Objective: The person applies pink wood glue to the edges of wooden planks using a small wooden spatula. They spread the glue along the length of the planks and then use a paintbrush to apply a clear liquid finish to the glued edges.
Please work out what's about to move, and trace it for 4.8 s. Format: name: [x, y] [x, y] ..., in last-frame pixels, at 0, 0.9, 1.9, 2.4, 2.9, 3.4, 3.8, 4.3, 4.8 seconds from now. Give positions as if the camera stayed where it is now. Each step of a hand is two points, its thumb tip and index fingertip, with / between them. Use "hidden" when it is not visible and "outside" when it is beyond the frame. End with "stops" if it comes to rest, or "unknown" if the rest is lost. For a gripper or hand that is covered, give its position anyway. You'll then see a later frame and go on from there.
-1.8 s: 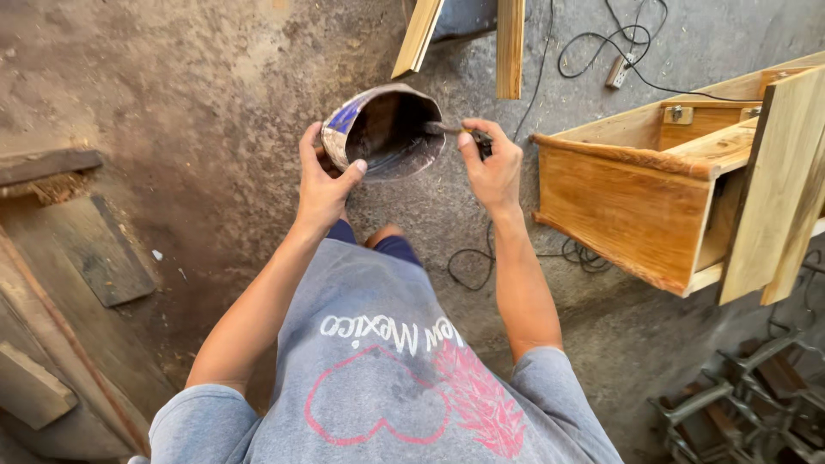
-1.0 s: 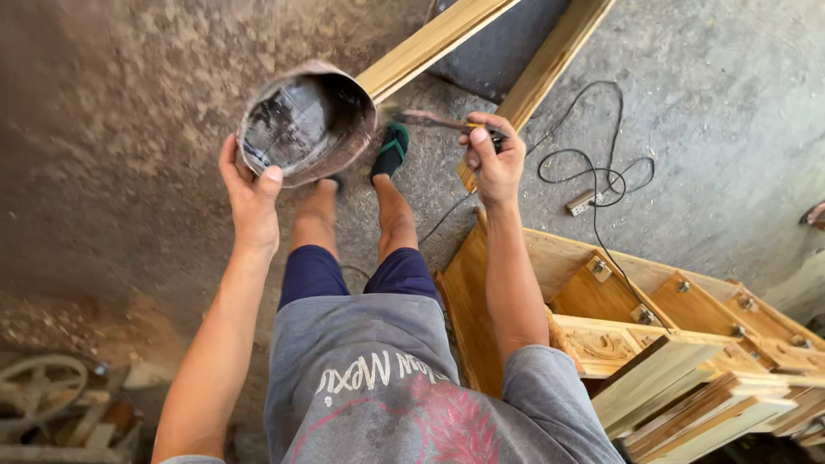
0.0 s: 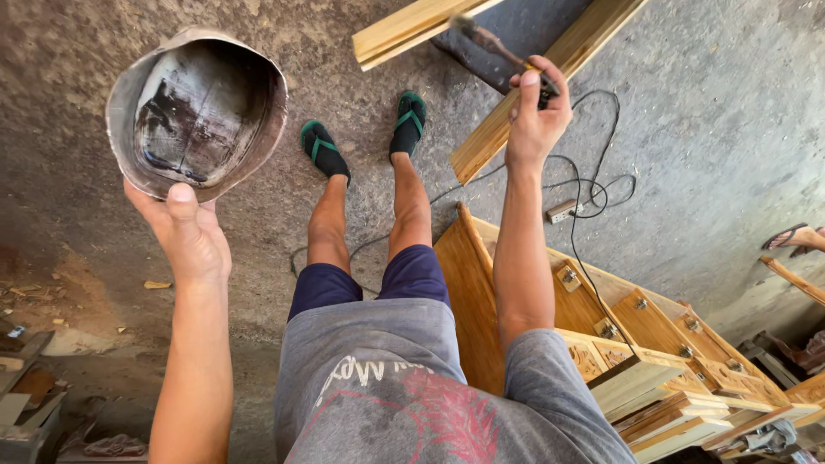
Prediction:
cut-down container with blue label: [197, 116] [397, 49] [436, 37] [437, 24] [538, 10] [621, 13] outside outside outside
small dark-handled paintbrush: [508, 55] [576, 95] outside outside [739, 43] [699, 42] [717, 54] [784, 6] outside
left hand: [183, 199]/[135, 160] [381, 121]/[300, 68] [422, 100]/[338, 54] [431, 88]/[342, 45] [518, 66]/[446, 9] [593, 59]/outside [602, 40]/outside [579, 20]/outside [595, 15]/outside
right hand: [520, 80]/[524, 65] [592, 124]/[600, 109] [719, 7]/outside outside [760, 59]/[763, 46] [719, 52]/[720, 42] [755, 67]/[745, 59] [795, 23]/[796, 13] outside

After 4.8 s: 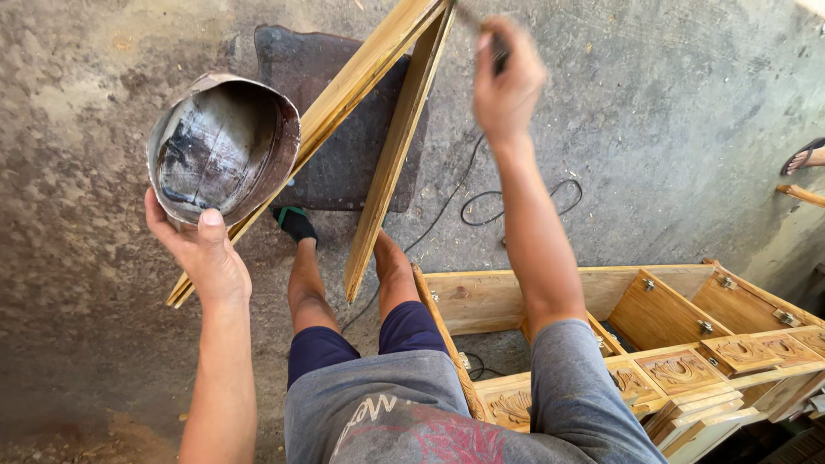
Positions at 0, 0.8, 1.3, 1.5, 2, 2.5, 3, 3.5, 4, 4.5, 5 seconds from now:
cut-down container with blue label: [223, 151] [262, 129] [281, 134] [311, 129] [350, 133] [333, 115] [313, 130] [302, 142] [407, 187] [422, 155] [408, 147]
small dark-handled paintbrush: [477, 28] [451, 34] [452, 91] [453, 114] [455, 131] [511, 104] [576, 34] [506, 114] [527, 186] [516, 159] [508, 136]
left hand: [213, 219]/[152, 191] [251, 194]/[178, 163] [273, 198]/[198, 163] [297, 189]/[227, 150] [336, 193]/[246, 147] [306, 179]/[237, 143] [299, 193]/[226, 160] [286, 197]/[218, 173] [399, 244]/[329, 200] [411, 206]/[344, 159] [393, 200]/[328, 160]
right hand: [490, 38]/[493, 28] [458, 44]/[463, 32] outside/[561, 20] [490, 122]/[488, 108] [466, 140]/[467, 123] [537, 113]/[534, 98] [578, 50]/[578, 33] [495, 114]/[498, 98] [547, 202]/[544, 188] [536, 165]/[540, 152] [545, 139]/[538, 130]

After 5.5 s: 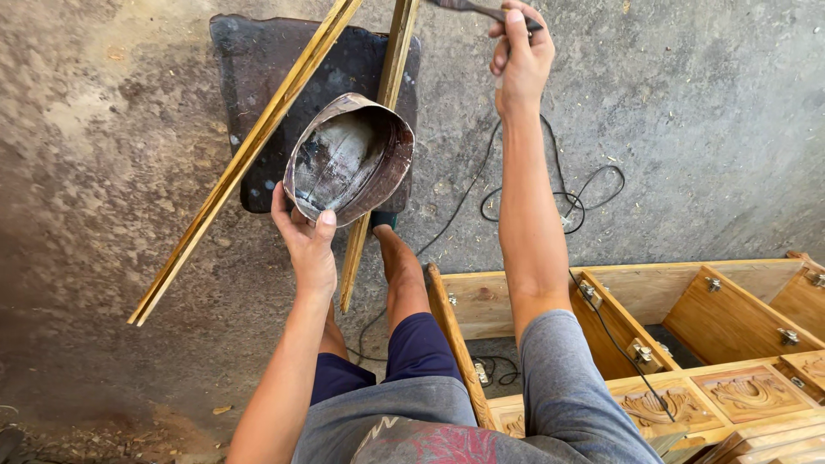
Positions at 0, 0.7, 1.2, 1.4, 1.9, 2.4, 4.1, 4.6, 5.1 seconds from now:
cut-down container with blue label: [348, 160] [350, 160] [344, 163] [341, 161] [345, 164] [352, 165] [320, 157] [322, 146] [326, 144]
small dark-handled paintbrush: [482, 10] outside outside outside outside [428, 80] [431, 6] hidden hidden
left hand: [331, 214]/[280, 183] [335, 207]/[282, 183] [331, 211]/[281, 186] [328, 212]/[279, 186] [334, 211]/[286, 186] [343, 210]/[291, 184] [317, 199]/[267, 177] [317, 191]/[269, 169] [319, 190]/[271, 167]
right hand: [517, 17]/[510, 7] outside [487, 7]/[487, 0] outside outside [437, 89]/[437, 68] outside/[446, 2] unknown

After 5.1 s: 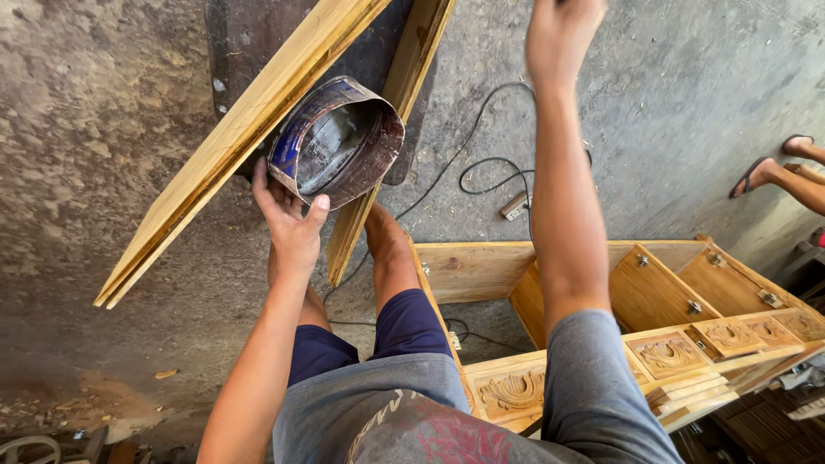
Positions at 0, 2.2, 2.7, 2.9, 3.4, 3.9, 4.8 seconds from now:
cut-down container with blue label: [335, 143] [322, 172] [322, 173] [320, 174] [339, 176] [346, 172] [312, 218]
small dark-handled paintbrush: hidden [475, 94] [437, 142] [414, 182] [444, 187] [455, 201] hidden
left hand: [327, 201]/[260, 163] [314, 223]/[250, 186] [316, 224]/[250, 189] [313, 227]/[247, 191] [325, 229]/[262, 189] [326, 225]/[265, 179] [295, 276]/[235, 238]

